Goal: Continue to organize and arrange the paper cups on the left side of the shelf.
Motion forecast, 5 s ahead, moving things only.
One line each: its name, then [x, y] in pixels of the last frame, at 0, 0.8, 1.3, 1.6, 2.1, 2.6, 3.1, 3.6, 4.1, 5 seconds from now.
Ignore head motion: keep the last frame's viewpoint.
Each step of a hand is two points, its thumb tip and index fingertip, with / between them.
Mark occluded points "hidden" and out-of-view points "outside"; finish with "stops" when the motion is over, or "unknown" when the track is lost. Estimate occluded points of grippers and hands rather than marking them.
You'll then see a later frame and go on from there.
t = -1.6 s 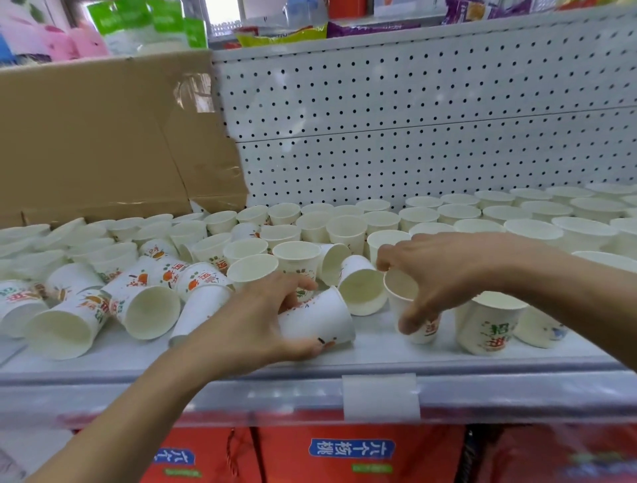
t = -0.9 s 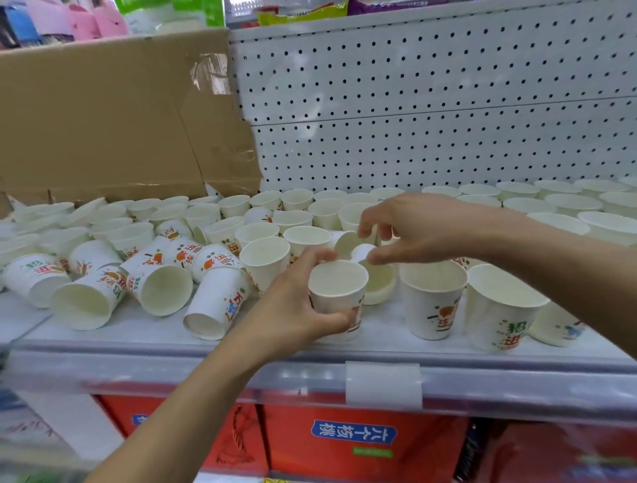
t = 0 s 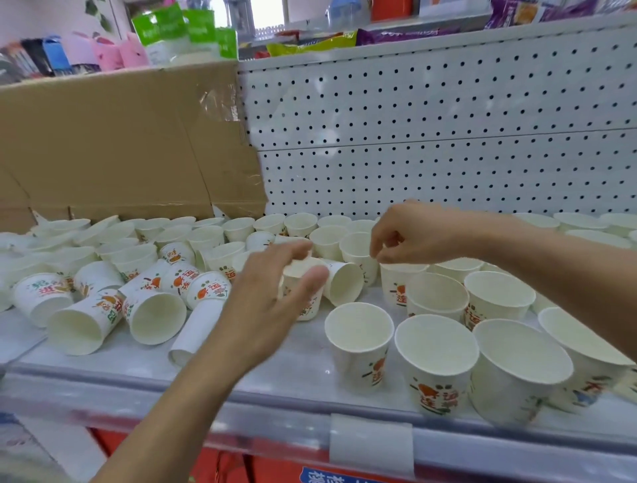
white printed paper cup: [401, 281] [409, 265] [409, 265] [409, 265] hidden hidden hidden hidden hidden hidden
white printed paper cup: [341, 282] [382, 292] [386, 294] [386, 294] [386, 294] hidden hidden hidden hidden hidden
white printed paper cup: [304, 289] [323, 289] [333, 286] stops
white printed paper cup: [199, 332] [199, 332] [199, 332] [199, 332] [199, 332] [205, 333] [302, 334] [327, 339] stops
white printed paper cup: [207, 289] [207, 289] [207, 289] [207, 289] [207, 289] [207, 289] [234, 302] [240, 328] stops
left hand: [324, 274]/[318, 242] [314, 288]/[322, 278] [327, 281]/[325, 266] [303, 268]/[310, 253] [211, 298]/[202, 277] [212, 349]/[195, 288] [220, 281]/[210, 248] [219, 323]/[233, 314] [213, 243]/[228, 243] [257, 238]/[260, 216]
right hand: [377, 256]/[372, 259] [369, 272]/[364, 266] [380, 253]/[365, 258] [370, 240]/[356, 246] [277, 270]/[264, 263] [192, 308]/[214, 306] [264, 327]/[279, 330] [256, 284]/[264, 282] [263, 255]/[274, 267] [290, 241]/[272, 244]

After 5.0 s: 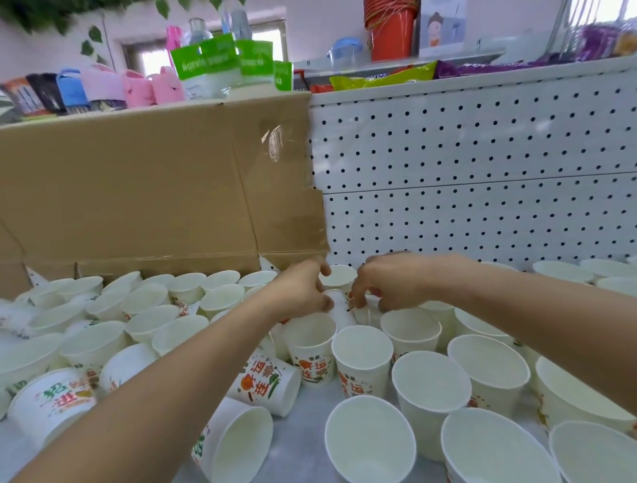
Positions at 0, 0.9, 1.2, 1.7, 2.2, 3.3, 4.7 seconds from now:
white printed paper cup: [232, 441] [232, 441] [232, 441] [232, 441] [230, 474] outside outside
white printed paper cup: [264, 381] [264, 381] [264, 381] [264, 381] [278, 403] [320, 397] [320, 397]
white printed paper cup: [127, 367] [127, 367] [127, 367] [127, 367] [127, 367] [127, 367] [150, 397]
left hand: [334, 302]/[330, 272] [312, 282]/[325, 279] [254, 330]/[272, 321] outside/[226, 412] outside/[255, 412] outside/[73, 405] [120, 418]/[161, 366]
right hand: [382, 305]/[355, 309] [376, 288]/[363, 292] [348, 297]/[344, 295] [234, 377]/[246, 357] [236, 400]/[234, 357] [212, 473]/[200, 377] [189, 374]/[213, 330]

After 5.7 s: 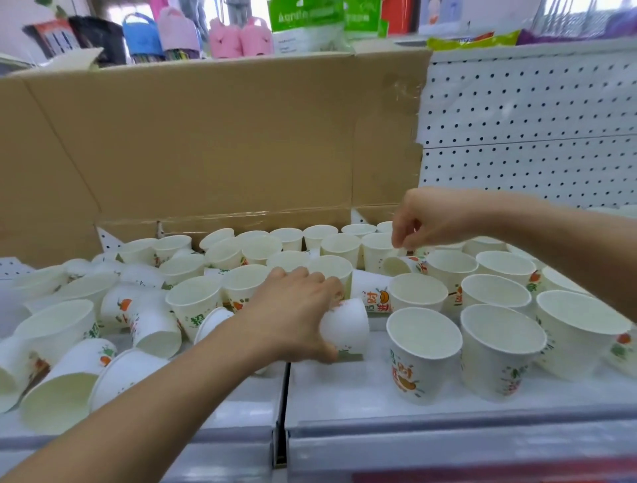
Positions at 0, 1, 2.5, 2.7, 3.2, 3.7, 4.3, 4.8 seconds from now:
white printed paper cup: [345, 329] [352, 315] stops
white printed paper cup: [373, 292] [373, 292] [381, 285] [377, 273] [394, 291] hidden hidden hidden
white printed paper cup: [329, 274] hidden [318, 282] [330, 276] [275, 278] stops
white printed paper cup: [214, 325] [214, 325] [214, 325] [214, 325] [214, 325] [214, 325] [249, 322] [335, 333]
white printed paper cup: [127, 378] [127, 378] [127, 378] [127, 378] [127, 378] [166, 383] [181, 370] [257, 340]
left hand: [342, 342]/[347, 281] [370, 252]/[369, 249] [312, 264]/[315, 266] [324, 269]/[325, 270] [301, 276]/[303, 249] [174, 435]/[157, 336] [143, 410]/[179, 332] [255, 381]/[247, 298]
right hand: [400, 245]/[391, 251] [399, 256]/[411, 240] [363, 267]/[365, 270] [381, 259]/[385, 262] [352, 278]/[325, 264] [213, 344]/[221, 297] [195, 363]/[217, 281] [295, 370]/[329, 334]

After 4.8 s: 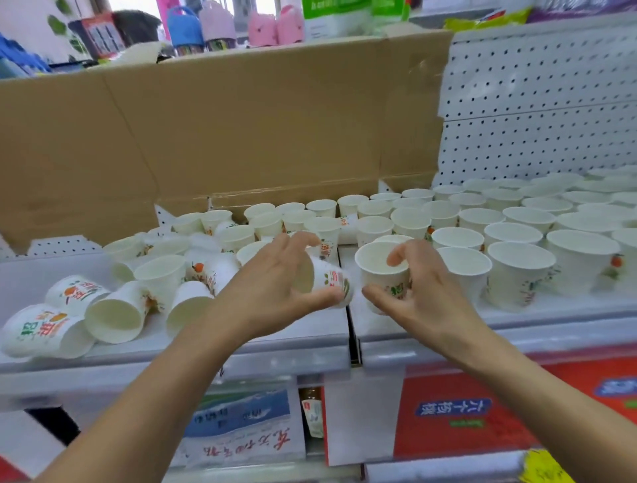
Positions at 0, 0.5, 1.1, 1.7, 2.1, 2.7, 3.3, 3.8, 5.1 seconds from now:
white printed paper cup: [323, 237] [323, 237] [323, 237] [318, 242] [320, 240] [326, 240] [305, 253] [306, 266] hidden
white printed paper cup: [383, 274] [382, 289] [386, 286] stops
white printed paper cup: [323, 279] [333, 296] stops
white printed paper cup: [347, 230] [347, 230] [347, 230] [334, 228] [328, 202] [341, 219] [337, 240] [337, 251] hidden
white printed paper cup: [189, 307] [189, 307] [189, 307] [189, 307] [189, 307] [189, 307] [189, 307] [176, 314] [166, 300]
white printed paper cup: [225, 274] [225, 274] [225, 274] [225, 274] [225, 274] [225, 274] [225, 274] [225, 274] [226, 294]
left hand: [344, 293]/[326, 239] [365, 294]/[350, 247] [345, 224]/[335, 212] [321, 228]/[322, 230] [323, 227]/[323, 231] [335, 231]/[335, 222] [302, 258]/[307, 252] [208, 317]/[199, 273] [156, 273]/[162, 283]
right hand: [367, 289]/[391, 262] [379, 286]/[390, 279] [345, 212]/[345, 210] [347, 245]/[343, 219] [329, 212]/[329, 192] [345, 213]/[320, 197] [336, 230]/[332, 234] [261, 258]/[245, 248] [182, 281]/[216, 260]

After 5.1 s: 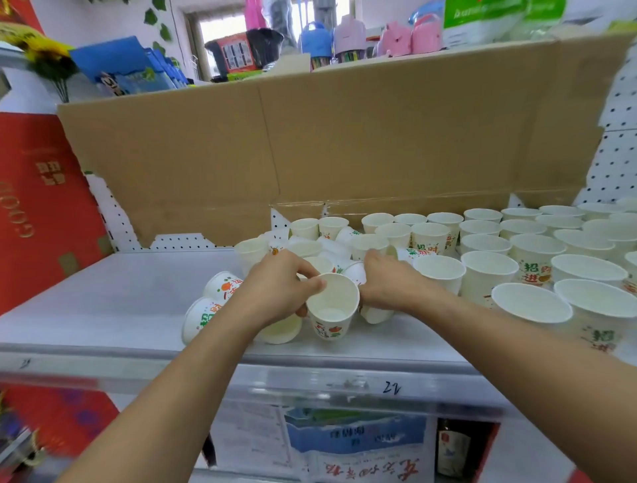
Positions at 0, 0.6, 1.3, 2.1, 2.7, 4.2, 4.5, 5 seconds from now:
white printed paper cup: [332, 305] [358, 318] [410, 310] hidden hidden hidden hidden hidden
white printed paper cup: [376, 304] [408, 309] [425, 278] hidden hidden hidden hidden hidden
white printed paper cup: [202, 321] [202, 321] [226, 324] [222, 308] hidden [211, 328] stops
white printed paper cup: [279, 327] [276, 324] [272, 321] [277, 300] [271, 298] [269, 324] stops
white printed paper cup: [224, 289] [224, 289] [224, 289] [224, 289] hidden [232, 271] [212, 265] [193, 260]
white printed paper cup: hidden hidden [306, 320] [306, 320] [331, 323] [364, 314] stops
left hand: [326, 276]/[327, 287] [340, 281]/[341, 306] [202, 300]/[185, 299] [211, 295]/[220, 289] [251, 308]/[263, 295] [225, 261]/[229, 262] [211, 263]/[216, 259] [246, 251]/[256, 248]
right hand: [339, 286]/[363, 267] [391, 314]/[414, 283] [238, 297]/[263, 272] [279, 278]/[293, 287] [342, 313]/[320, 315] [261, 250]/[270, 239] [267, 243]/[279, 240] [290, 216]/[296, 222]

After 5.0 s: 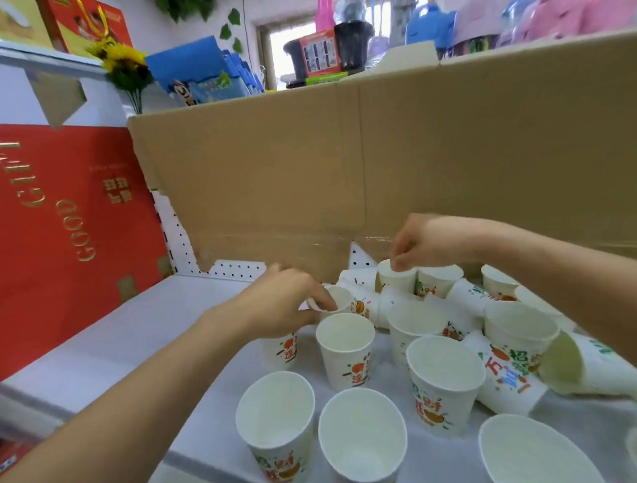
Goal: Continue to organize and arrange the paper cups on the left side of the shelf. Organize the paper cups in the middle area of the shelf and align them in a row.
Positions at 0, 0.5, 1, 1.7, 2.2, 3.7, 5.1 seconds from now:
white printed paper cup: [333, 301] [302, 308] stops
white printed paper cup: [364, 304] [364, 304] [347, 296] [319, 271] [314, 266] stops
white printed paper cup: hidden [396, 306] [396, 306] [396, 306] [396, 306] [360, 286] [361, 287]
white printed paper cup: [453, 319] [453, 319] [453, 319] [453, 319] [453, 319] [434, 294] [432, 272]
left hand: [328, 310]/[340, 304] [332, 261]/[331, 264] [337, 279]/[327, 284] [338, 249]/[339, 252] [408, 274]/[414, 269] [356, 282]/[346, 285] [509, 335]/[461, 347]
right hand: [390, 265]/[397, 272] [372, 258]/[365, 259] [371, 285]/[356, 270] [367, 241]/[383, 250] [436, 283]/[439, 284] [418, 316]/[415, 276] [453, 317]/[459, 293]

